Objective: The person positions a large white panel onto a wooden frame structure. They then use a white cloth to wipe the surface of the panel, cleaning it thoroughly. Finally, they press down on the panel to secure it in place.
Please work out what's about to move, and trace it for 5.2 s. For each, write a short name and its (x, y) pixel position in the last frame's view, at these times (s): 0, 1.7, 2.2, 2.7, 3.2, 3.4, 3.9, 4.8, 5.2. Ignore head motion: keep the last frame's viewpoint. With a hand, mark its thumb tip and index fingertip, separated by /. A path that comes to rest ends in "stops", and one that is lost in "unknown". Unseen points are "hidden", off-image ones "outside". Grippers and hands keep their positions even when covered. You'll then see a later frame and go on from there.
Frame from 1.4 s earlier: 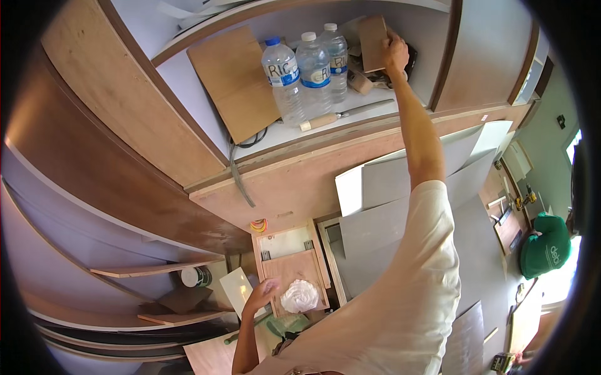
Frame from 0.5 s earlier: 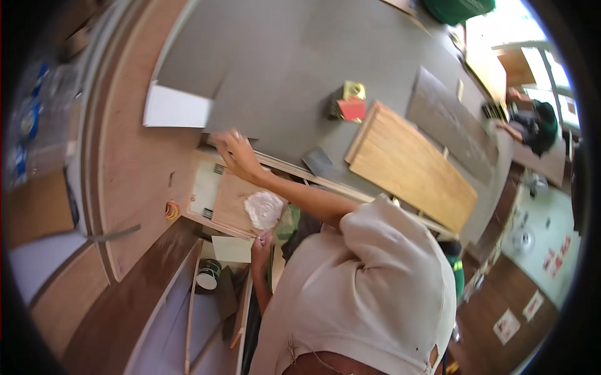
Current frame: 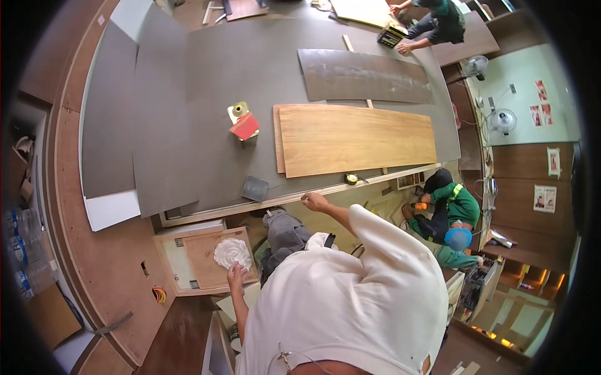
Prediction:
large white laminate sheet with grey-brown back: (368, 76) (368, 76) (368, 76) (368, 76) (368, 76) (368, 76) (368, 83) (386, 65) (426, 46)
left hand: (238, 264)/(237, 262) (358, 216)/(347, 215) (347, 214)/(352, 225) (353, 206)/(356, 218) (358, 222)/(356, 234) (366, 219)/(365, 230) (376, 230)/(377, 236) (370, 225)/(361, 230) (406, 123)/(401, 114)
right hand: (303, 201)/(302, 198) (402, 221)/(399, 220) (395, 222)/(390, 227) (391, 169)/(396, 164) (394, 169)/(395, 160) (398, 154)/(399, 148) (393, 101)/(391, 106) (422, 77)/(419, 77) (458, 58)/(455, 56)

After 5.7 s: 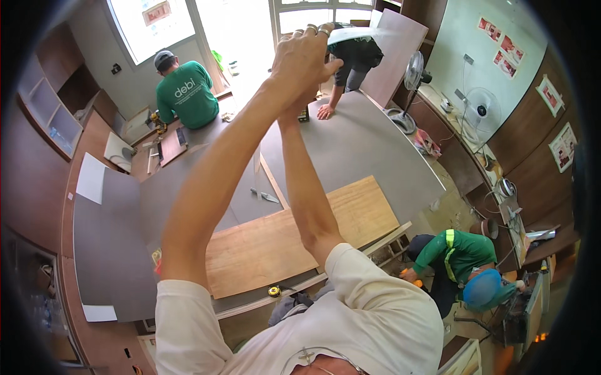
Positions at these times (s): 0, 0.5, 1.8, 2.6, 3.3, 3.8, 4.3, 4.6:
large white laminate sheet with grey-brown back: (349, 36) (268, 52) (271, 152) (303, 142) (314, 116) (290, 117) (289, 137) (295, 141)
yellow and black tape measure: (274, 292) (274, 292) (274, 292) (273, 290) (273, 288) (261, 298) (191, 291) (187, 289)
left hand: (336, 61)/(328, 30) (233, 49)/(215, 51) (55, 196)/(52, 187) (199, 216)/(210, 207) (283, 285)/(276, 288) (280, 286)/(269, 290) (199, 287)/(192, 295) (195, 287)/(188, 292)
right hand: (287, 64)/(301, 60) (214, 133)/(233, 93) (334, 116)/(327, 117) (402, 48)/(396, 45) (362, 52)/(374, 44) (313, 83)/(328, 72) (290, 75)/(307, 64) (279, 58)/(297, 47)

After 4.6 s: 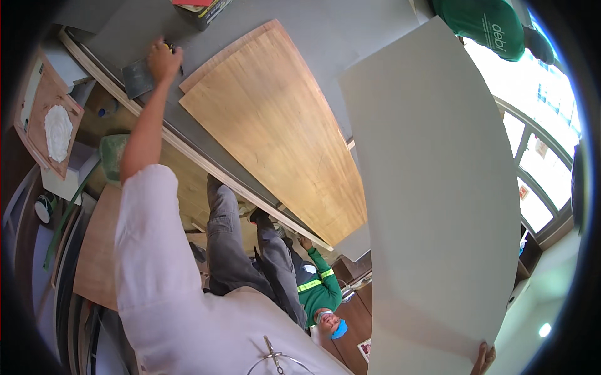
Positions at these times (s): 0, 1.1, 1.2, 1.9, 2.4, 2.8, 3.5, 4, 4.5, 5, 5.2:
large white laminate sheet with grey-brown back: (437, 202) (349, 199) (345, 194) (317, 185) (315, 186) stops
yellow and black tape measure: (170, 49) (158, 60) (158, 60) (158, 60) hidden hidden hidden hidden hidden hidden hidden
left hand: (180, 48)/(164, 41) (207, 104)/(204, 102) (197, 103)/(195, 103) (184, 88)/(183, 89) (186, 91)/(187, 91) (184, 93)/(185, 93) stops
right hand: (483, 344)/(481, 345) (434, 274)/(434, 275) (433, 272)/(433, 272) (422, 272)/(425, 269) (422, 273)/(425, 276) (421, 272)/(425, 276) (418, 273)/(422, 274) (414, 274)/(416, 274) (411, 274)/(413, 275) (411, 276)/(414, 278) (412, 277)/(415, 280)

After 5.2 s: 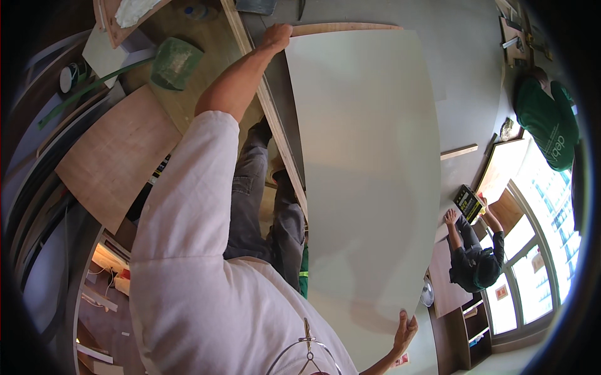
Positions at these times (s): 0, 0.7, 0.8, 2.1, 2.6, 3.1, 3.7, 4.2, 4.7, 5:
left hand: (286, 34)/(286, 35) (299, 71)/(294, 73) (301, 75)/(298, 77) (295, 75)/(292, 77) (294, 73)/(291, 75) (295, 83)/(291, 86) (310, 110)/(307, 111) (309, 110)/(306, 113) (309, 112)/(305, 111) (310, 135)/(306, 133)
right hand: (404, 311)/(403, 316) (407, 309)/(409, 313) (408, 308)/(410, 312) (396, 306)/(397, 306) (395, 304)/(396, 306) (396, 293)/(398, 295) (392, 277)/(394, 278) (387, 276)/(390, 275) (388, 271)/(392, 270) (391, 265)/(394, 263)

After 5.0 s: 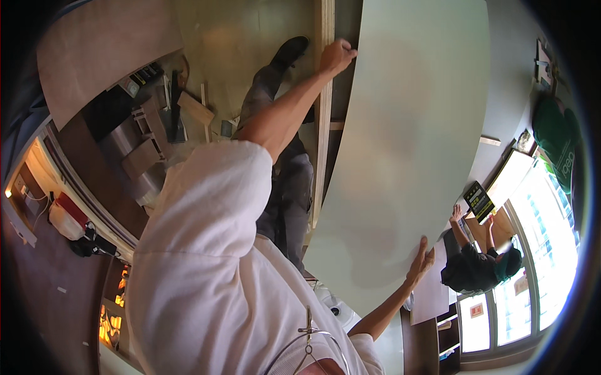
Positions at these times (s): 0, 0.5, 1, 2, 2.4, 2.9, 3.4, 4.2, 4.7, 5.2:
large white laminate sheet with grey-brown back: (413, 127) (410, 128) (409, 128) (405, 128) (403, 128) (400, 129) (399, 140) (397, 146) (396, 147) (388, 155)
left hand: (355, 53)/(349, 51) (356, 76)/(352, 77) (353, 73)/(350, 74) (346, 123)/(345, 124) (344, 120)/(343, 122) (343, 130)/(339, 126) (337, 156)/(337, 157) (338, 167)/(333, 164) (332, 177)/(330, 178) (332, 180)/(325, 178)
right hand: (426, 238)/(424, 239) (426, 230)/(426, 229) (425, 226)/(421, 230) (427, 212)/(429, 212) (424, 210)/(425, 212) (424, 205)/(424, 206) (424, 201)/(426, 202) (423, 199)/(423, 202) (422, 198)/(421, 203) (419, 190)/(418, 197)

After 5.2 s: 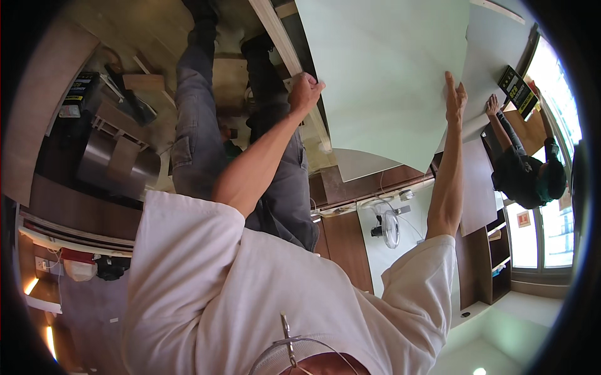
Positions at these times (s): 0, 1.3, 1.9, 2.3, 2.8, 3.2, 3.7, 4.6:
large white laminate sheet with grey-brown back: (387, 33) (373, 39) (383, 37) (385, 30) (382, 27) (379, 33) outside outside
left hand: (323, 85)/(314, 86) (318, 99)/(315, 102) (319, 98)/(316, 99) (321, 97)/(318, 99) (327, 114)/(321, 114) (325, 112)/(320, 113) (323, 114)/(316, 115) (314, 114)/(307, 113)
right hand: (448, 73)/(448, 84) (442, 65)/(439, 66) (451, 80)/(450, 80) (453, 82)/(453, 81) (449, 72)/(449, 72) (448, 70)/(446, 72) (440, 67)/(437, 70) (423, 47)/(426, 56)

